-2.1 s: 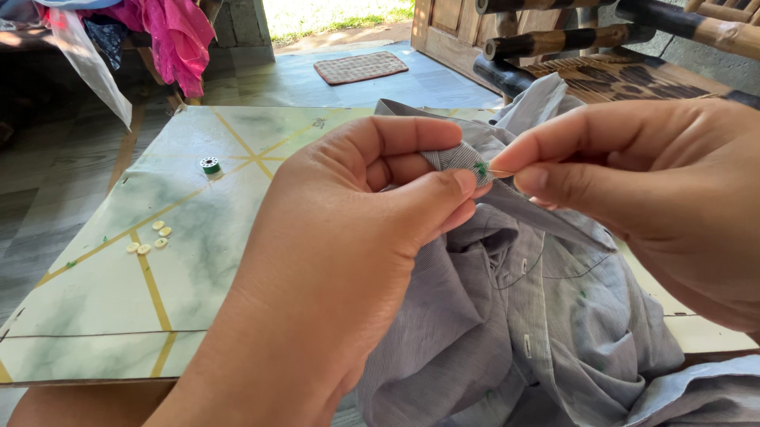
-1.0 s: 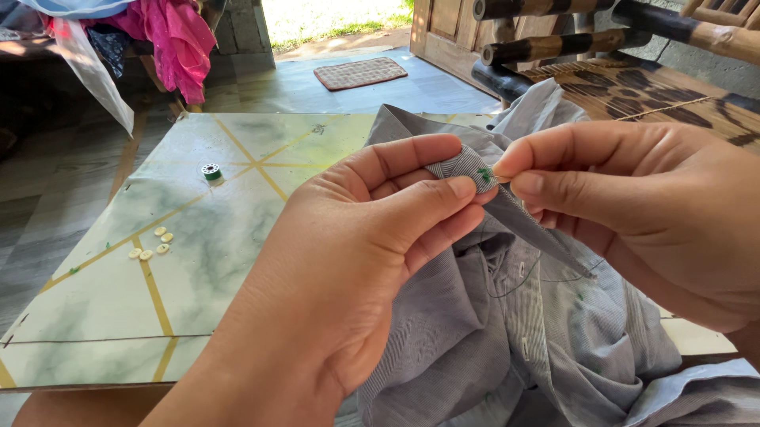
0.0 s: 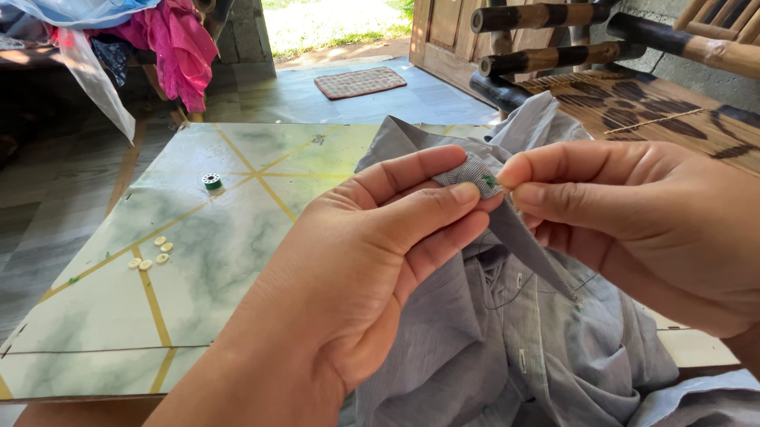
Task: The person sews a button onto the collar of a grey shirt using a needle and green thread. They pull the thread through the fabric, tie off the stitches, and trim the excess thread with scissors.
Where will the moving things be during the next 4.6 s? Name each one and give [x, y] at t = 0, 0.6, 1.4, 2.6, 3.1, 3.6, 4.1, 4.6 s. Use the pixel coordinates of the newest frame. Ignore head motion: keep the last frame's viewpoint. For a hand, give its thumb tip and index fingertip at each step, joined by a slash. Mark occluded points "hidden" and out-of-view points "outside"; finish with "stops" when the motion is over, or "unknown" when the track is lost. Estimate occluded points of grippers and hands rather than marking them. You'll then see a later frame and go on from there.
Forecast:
grey shirt: [511, 302] [508, 301] [503, 300] [485, 288] [467, 316] [490, 276] [472, 295] [488, 291]
needle with green thread: [501, 186] [508, 186] [457, 190] [476, 195] [418, 238] [550, 229] [444, 192] [479, 226]
left hand: [444, 187]/[455, 169] [458, 191]/[466, 169] [456, 195]/[449, 177] [376, 174]/[360, 159] [401, 171]/[384, 156] [341, 166]/[324, 152] [426, 178]/[418, 165] [400, 180]/[390, 164]
right hand: [543, 184]/[512, 182] [546, 184]/[514, 181] [476, 193]/[470, 185] [508, 216]/[502, 203] [435, 249]/[428, 250] [558, 228]/[551, 214] [445, 201]/[449, 186] [487, 234]/[485, 232]

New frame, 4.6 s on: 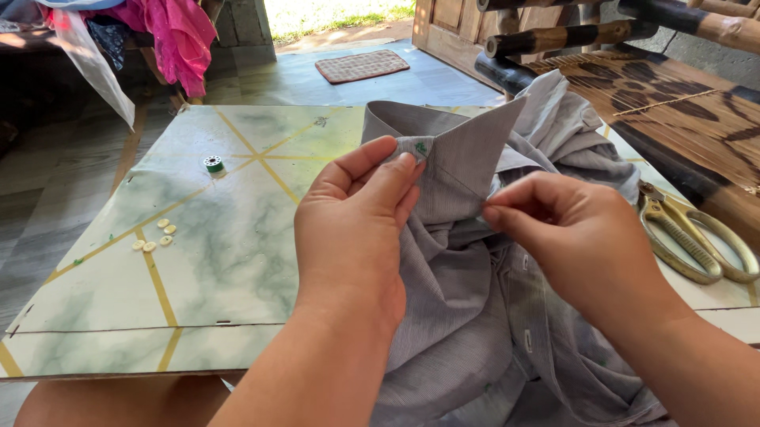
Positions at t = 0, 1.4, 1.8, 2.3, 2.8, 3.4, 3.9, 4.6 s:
grey shirt: [493, 273] [491, 260] [497, 257] [497, 257] [488, 250] [488, 259] [498, 263] [501, 268]
needle with green thread: [484, 206] [543, 204] [566, 251] [555, 256] [582, 159] [522, 144] [486, 135] [480, 152]
left hand: [405, 158]/[395, 143] [383, 194]/[364, 164] [414, 176]/[409, 172] [356, 194]/[383, 215] [334, 168]/[323, 167] [366, 133]/[365, 134] [423, 149]/[422, 135] [424, 156]/[423, 141]
right hand: [493, 214]/[490, 212] [572, 192]/[553, 197] [601, 219]/[591, 211] [580, 268]/[576, 260] [599, 164]/[593, 160] [531, 124]/[525, 106] [508, 127]/[499, 117] [515, 141]/[505, 133]

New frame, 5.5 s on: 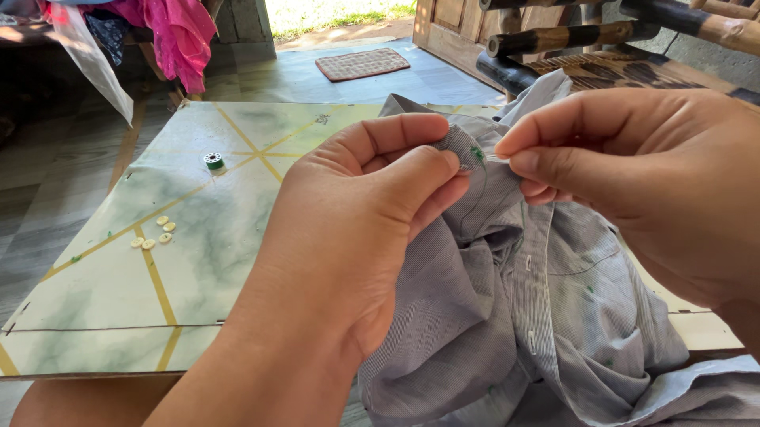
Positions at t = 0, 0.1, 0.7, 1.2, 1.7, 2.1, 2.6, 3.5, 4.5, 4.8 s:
grey shirt: [505, 273] [505, 272] [508, 264] [509, 272] [503, 268] [492, 263] [492, 257] [482, 270] [476, 273] [485, 271]
needle with green thread: [496, 159] [496, 156] [497, 150] [479, 150] [495, 150] [633, 135] [569, 267] [432, 164] [412, 170] [423, 172]
left hand: [444, 147]/[441, 133] [444, 147]/[441, 131] [456, 146]/[458, 138] [469, 151]/[464, 141] [452, 158]/[443, 150] [345, 153]/[326, 143] [314, 153]/[295, 147] [356, 155]/[337, 150] [367, 156]/[346, 154] [364, 159]/[341, 157]
right hand: [533, 155]/[514, 143] [535, 154]/[517, 142] [527, 150]/[514, 134] [498, 151]/[489, 139] [506, 134]/[516, 118] [629, 142]/[638, 171] [587, 206]/[592, 196] [455, 175]/[457, 168] [420, 185]/[429, 170] [451, 200]/[453, 187]

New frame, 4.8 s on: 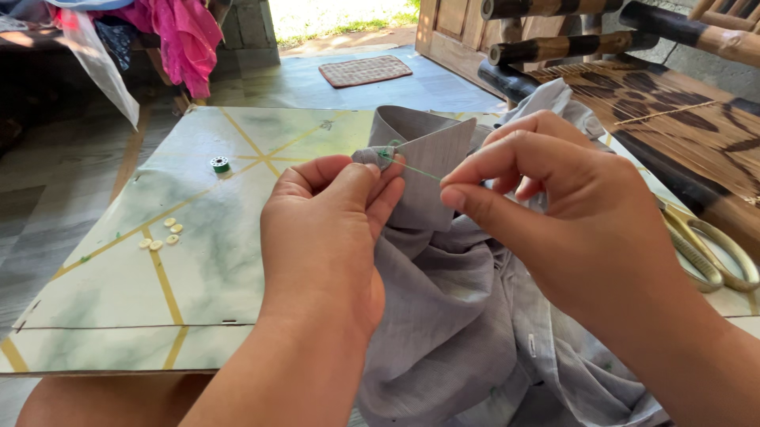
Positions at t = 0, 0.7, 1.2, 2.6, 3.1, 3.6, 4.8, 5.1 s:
grey shirt: [487, 273] [500, 271] [491, 284] [498, 273] [500, 274] [499, 277] [483, 293] [460, 315]
needle with green thread: [427, 176] [468, 186] [446, 227] [447, 180] [443, 181] [454, 184] [384, 207] hidden
left hand: [371, 163]/[347, 161] [366, 159]/[347, 157] [364, 156]/[343, 154] [412, 172]/[403, 160] [428, 183]/[419, 170] [421, 201]/[431, 200] [360, 203]/[376, 221] [349, 207]/[365, 226]
right hand: [454, 203]/[456, 190] [514, 212]/[508, 205] [491, 264]/[480, 258] [470, 203]/[477, 191] [457, 187]/[453, 189] [482, 187]/[465, 190] [448, 237]/[451, 181] [441, 254]/[390, 219]

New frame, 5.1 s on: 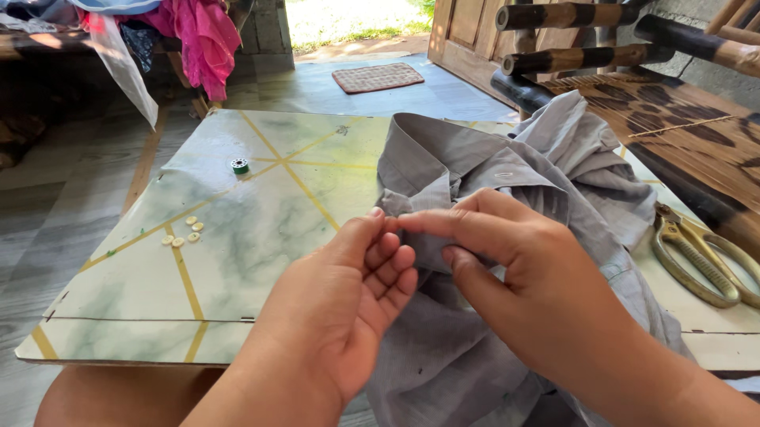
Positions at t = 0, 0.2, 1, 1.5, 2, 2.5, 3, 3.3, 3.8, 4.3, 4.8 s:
grey shirt: [475, 320] [468, 317] [485, 304] [503, 284] [508, 285] [509, 284] [511, 281] [528, 277] [536, 266] [538, 268] [532, 272]
needle with green thread: hidden hidden hidden hidden [476, 300] [476, 300] [474, 206] [535, 231] [554, 258] stops
brass-handled scissors: [691, 247] [691, 247] [691, 247] [691, 247] [691, 247] [691, 247] [691, 247] [691, 247] [691, 247] [691, 241] [677, 263]
left hand: [368, 212]/[383, 230] [389, 215]/[397, 229] [421, 235]/[414, 254] [467, 258]/[447, 273] [465, 214]/[435, 206] [446, 211]/[440, 213] [459, 213]/[469, 229] [459, 213]/[470, 216] [464, 213]/[472, 215] [453, 209]/[460, 219] [410, 199]/[424, 209]
right hand: [457, 260]/[408, 224] [454, 273]/[414, 252] [444, 239]/[436, 240] [483, 195]/[475, 195] [479, 191]/[467, 197] [479, 195]/[467, 201] [495, 204]/[479, 209] [568, 198]/[555, 204] [677, 224]/[675, 214] [670, 250]/[695, 229] [678, 284]/[703, 246]

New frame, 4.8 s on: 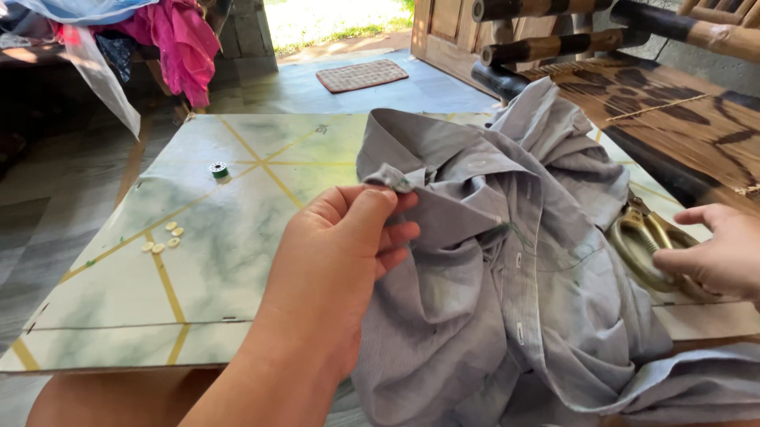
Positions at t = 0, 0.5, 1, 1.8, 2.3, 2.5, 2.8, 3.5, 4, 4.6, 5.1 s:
grey shirt: [505, 255] [494, 268] [463, 265] [433, 282] [454, 261] [454, 261] [403, 300] [461, 267] [498, 288] [461, 236] [463, 270]
needle with green thread: [528, 247] [528, 247] hidden hidden hidden [265, 244] [312, 206] [398, 201] [491, 158] [451, 255] [465, 244]
brass-handled scissors: [651, 240] [675, 182] [533, 297] [448, 271] [487, 224] [434, 256] [386, 195] [419, 143] [518, 144] [485, 249] [515, 259]
left hand: [381, 191]/[396, 199] [327, 191]/[345, 188] [290, 194]/[317, 189] [264, 200]/[259, 193] [290, 218]/[286, 219] [266, 227]/[262, 232] [277, 169]/[298, 169] [317, 269]/[336, 292] [451, 160]/[481, 197] [427, 211]/[434, 253] [395, 219]/[406, 232]
right hand: [660, 261]/[682, 223] [683, 188]/[640, 182] [529, 263]/[504, 202] [453, 335]/[455, 226] [485, 278]/[478, 204] [457, 304]/[447, 236] [382, 235]/[382, 184] [466, 122]/[477, 84] [525, 141]/[517, 87] [472, 288]/[454, 231] [522, 287]/[512, 214]

